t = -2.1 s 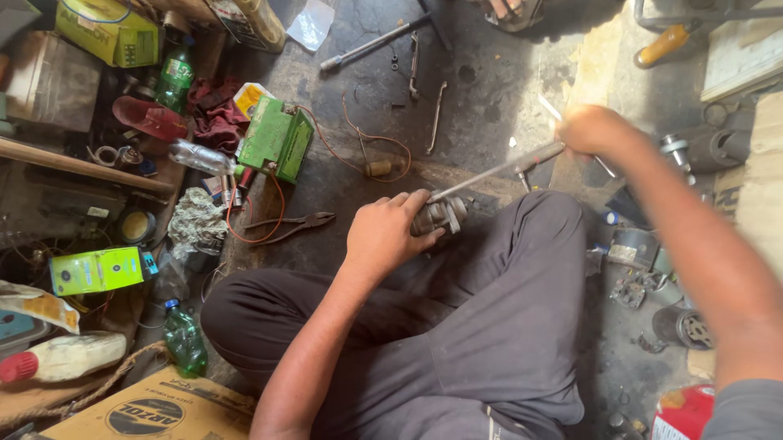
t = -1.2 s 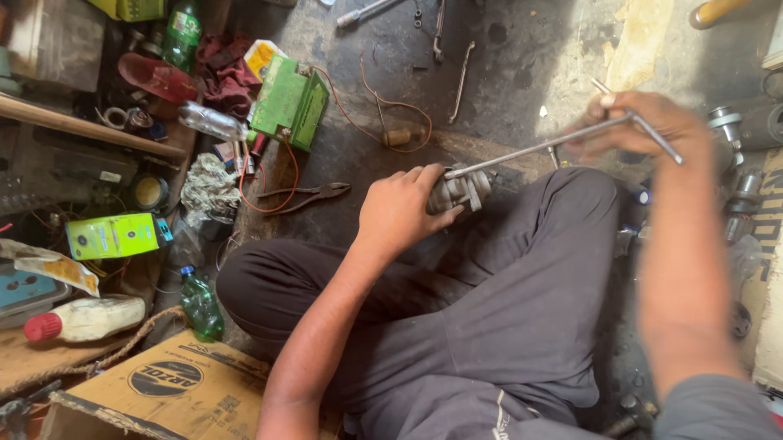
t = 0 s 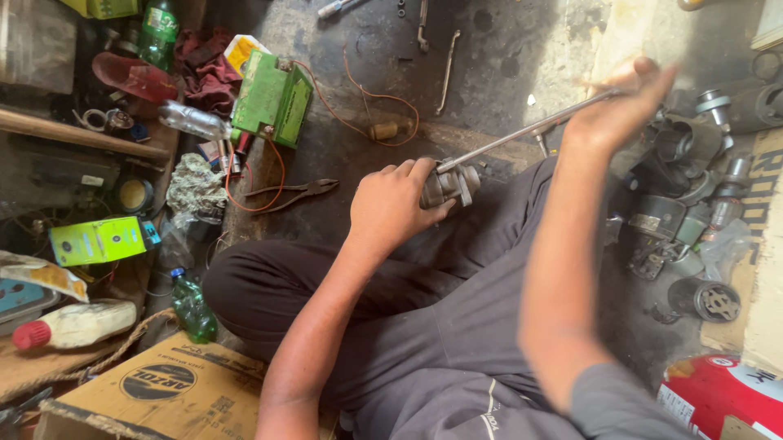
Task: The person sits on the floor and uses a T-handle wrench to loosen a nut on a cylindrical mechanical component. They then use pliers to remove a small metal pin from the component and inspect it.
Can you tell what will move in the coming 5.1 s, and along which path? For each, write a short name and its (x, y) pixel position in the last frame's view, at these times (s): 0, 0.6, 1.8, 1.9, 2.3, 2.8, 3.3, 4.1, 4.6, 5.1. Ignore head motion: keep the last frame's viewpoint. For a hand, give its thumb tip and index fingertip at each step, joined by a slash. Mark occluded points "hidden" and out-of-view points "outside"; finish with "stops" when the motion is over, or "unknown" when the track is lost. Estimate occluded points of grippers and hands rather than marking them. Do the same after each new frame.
T-handle socket wrench: (541, 125) (536, 138) (549, 139) (548, 140) (543, 131) (546, 132) (542, 124) (562, 169) (565, 171) (538, 164)
left hand: (448, 206)/(427, 167) (453, 198)/(431, 165) (467, 185)/(430, 176) (466, 185)/(428, 178) (464, 185)/(425, 178) (463, 187)/(424, 178) (467, 195)/(430, 170) (461, 213)/(436, 163) (461, 209)/(437, 162) (460, 203)/(444, 162)
right hand: (673, 69)/(640, 55) (597, 92)/(593, 108) (641, 114)/(619, 113) (661, 118)/(627, 112) (611, 93)/(602, 92) (561, 96)/(547, 115) (581, 94)/(568, 108) (609, 145)/(585, 156) (608, 152)/(583, 159) (592, 139)/(588, 162)

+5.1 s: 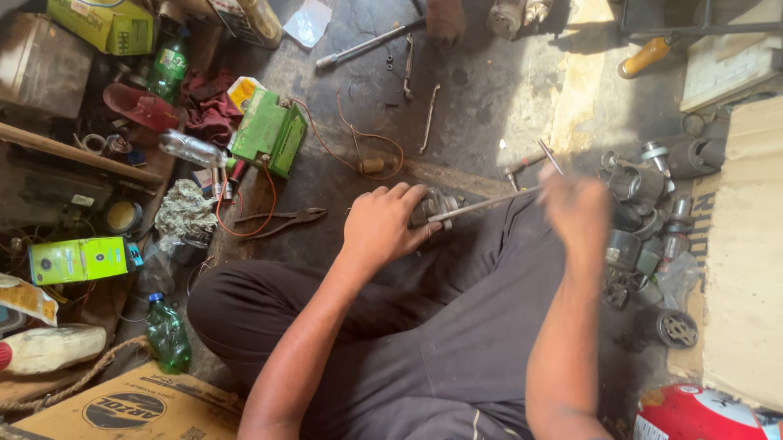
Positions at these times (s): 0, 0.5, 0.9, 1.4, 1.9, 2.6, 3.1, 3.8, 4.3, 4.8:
T-handle socket wrench: (504, 198) (499, 196) (509, 181) (501, 184) (507, 175) (504, 178) (506, 181) (502, 178) (504, 188) (504, 179)
cylindrical starter motor: (433, 209) (431, 205) (423, 201) (419, 198) (423, 204) stops
left hand: (436, 229)/(421, 191) (426, 224)/(424, 187) (422, 213)/(421, 177) (420, 216)/(415, 179) (422, 229)/(423, 185) (425, 227)/(418, 191) (425, 227)/(418, 191) (431, 221)/(413, 184) stops
right hand: (549, 176)/(548, 197) (546, 142)/(557, 149) (612, 119)/(594, 140) (545, 146)/(544, 152) (528, 148)/(519, 152) (522, 158)/(518, 146) (527, 157)/(509, 156) (522, 156)/(508, 163) (536, 174)/(529, 166) (521, 165)/(531, 152)

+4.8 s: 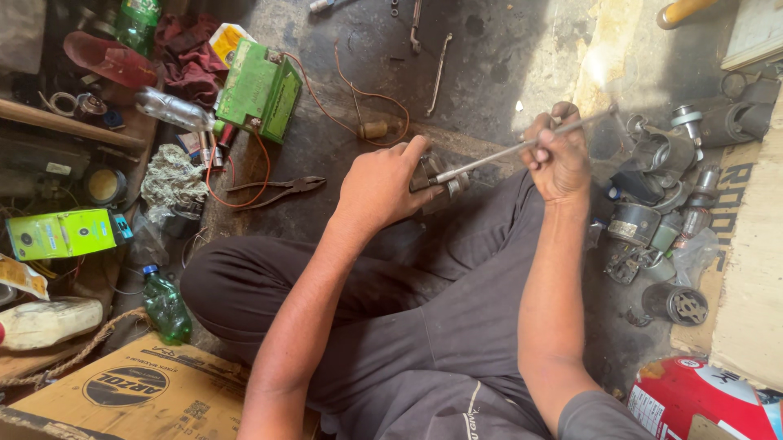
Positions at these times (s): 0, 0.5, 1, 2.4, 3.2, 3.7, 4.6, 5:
T-handle socket wrench: (524, 145) (514, 99) (484, 98) stops
cylindrical starter motor: (434, 176) (431, 177) (420, 173) (417, 178) (418, 178) (400, 190) stops
small metal pin (bolt): hidden hidden hidden (427, 157) (476, 155) (440, 213) (460, 225) (469, 226)
left hand: (437, 191)/(422, 150) (436, 191)/(408, 145) (417, 200)/(408, 152) (420, 203)/(391, 132) (427, 182)/(399, 123) (454, 212)/(451, 203) (461, 241)/(471, 230) (480, 234)/(483, 227)
right hand: (542, 129)/(554, 114) (542, 104)/(531, 101) (436, 190)/(434, 173) (435, 152)/(433, 148) (482, 163)/(479, 147) (461, 233)/(464, 219) (484, 242)/(490, 239) (488, 246)/(492, 244)

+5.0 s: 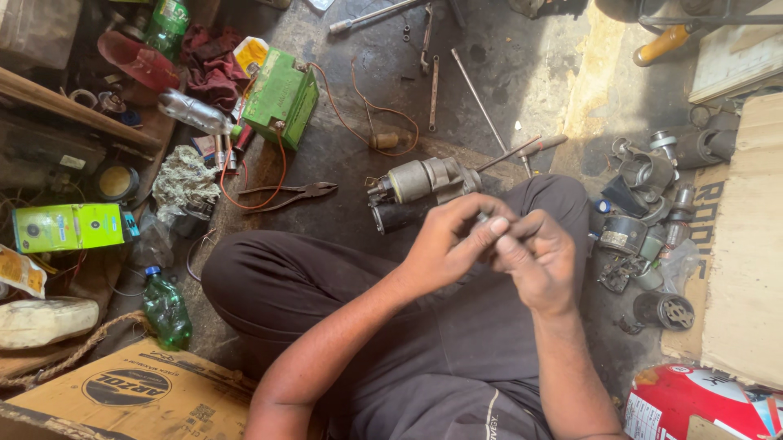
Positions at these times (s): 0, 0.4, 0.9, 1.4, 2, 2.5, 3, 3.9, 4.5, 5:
small metal pin (bolt): (487, 221) (486, 241) (493, 244) (490, 246) (494, 223) (486, 248) (503, 235) (481, 268) (490, 254) (486, 236)
left hand: (502, 224)/(502, 220) (498, 221)/(497, 228) (492, 227)/(498, 233) (500, 225)/(496, 226) (493, 226)/(499, 234) (492, 219)/(494, 233) (500, 226)/(490, 233) (491, 213)/(484, 235) (488, 216)/(500, 236) (477, 206)/(496, 225)
right hand: (503, 241)/(507, 240) (485, 251)/(495, 249) (496, 250)/(503, 247) (485, 264)/(495, 260) (497, 252)/(506, 249) (491, 261)/(499, 255) (509, 246)/(518, 233) (485, 270)/(489, 264) (494, 258)/(498, 253) (489, 247)/(497, 242)

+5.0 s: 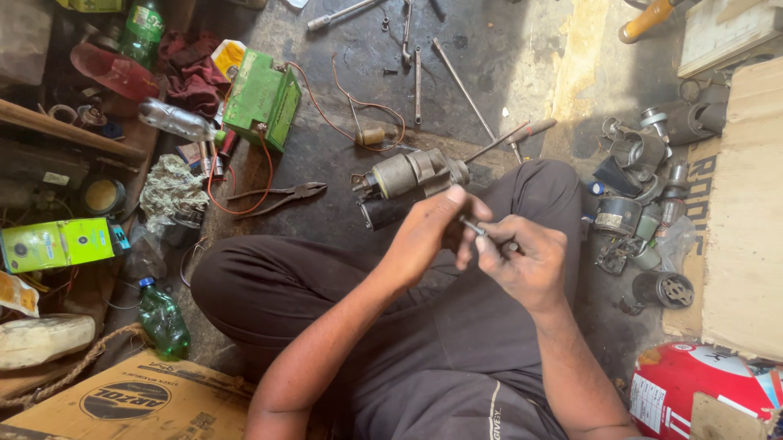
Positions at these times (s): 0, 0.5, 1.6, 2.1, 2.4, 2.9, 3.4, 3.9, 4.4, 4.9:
small metal pin (bolt): (475, 227) (475, 236) (475, 230) (493, 233) (497, 230) (507, 230) (516, 230) (528, 213) (506, 200) (524, 146)
left hand: (463, 197)/(485, 216) (468, 203)/(484, 204) (464, 197)/(483, 215) (480, 212)/(484, 223) (489, 219)/(489, 223) (493, 220)/(495, 235) (459, 214)/(479, 212) (475, 223)/(490, 221) (421, 263)/(413, 258) (431, 295)/(423, 275)
right hand: (479, 237)/(486, 232) (474, 243)/(482, 234) (485, 239)/(490, 230) (493, 241)/(503, 228) (496, 235)/(503, 215) (508, 232)/(512, 220) (530, 244)/(534, 232) (536, 228)/(542, 218) (512, 208)/(513, 200) (502, 151)/(498, 137)

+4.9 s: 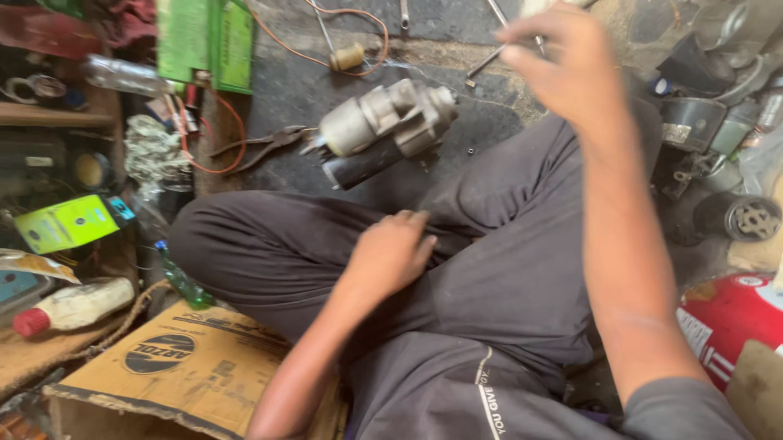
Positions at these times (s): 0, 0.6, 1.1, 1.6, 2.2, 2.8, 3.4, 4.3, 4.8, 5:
small metal pin (bolt): (540, 44) hidden hidden (488, 209) (441, 213) (443, 202) (437, 187) (432, 187) (434, 190) (440, 197)
small metal washer: (471, 152) (480, 137) (488, 125) (456, 231) (420, 213) (419, 207) (421, 192) (411, 204) hidden hidden
left hand: (430, 241)/(422, 218) (490, 224)/(495, 202) (456, 200)/(459, 166) (469, 233)/(474, 210) (433, 205)/(437, 186) (433, 203)/(443, 181) (428, 189)/(433, 171) (420, 199)/(426, 177) (428, 192)/(428, 150) (424, 195)/(424, 143)
right hand: (509, 55)/(502, 35) (472, 165)/(473, 167) (494, 127)/(498, 120) (500, 213)/(494, 218) (470, 223)/(461, 216) (444, 212)/(450, 207) (445, 199)/(447, 190) (438, 198)/(440, 181) (441, 205)/(441, 193) (454, 196)/(444, 187)

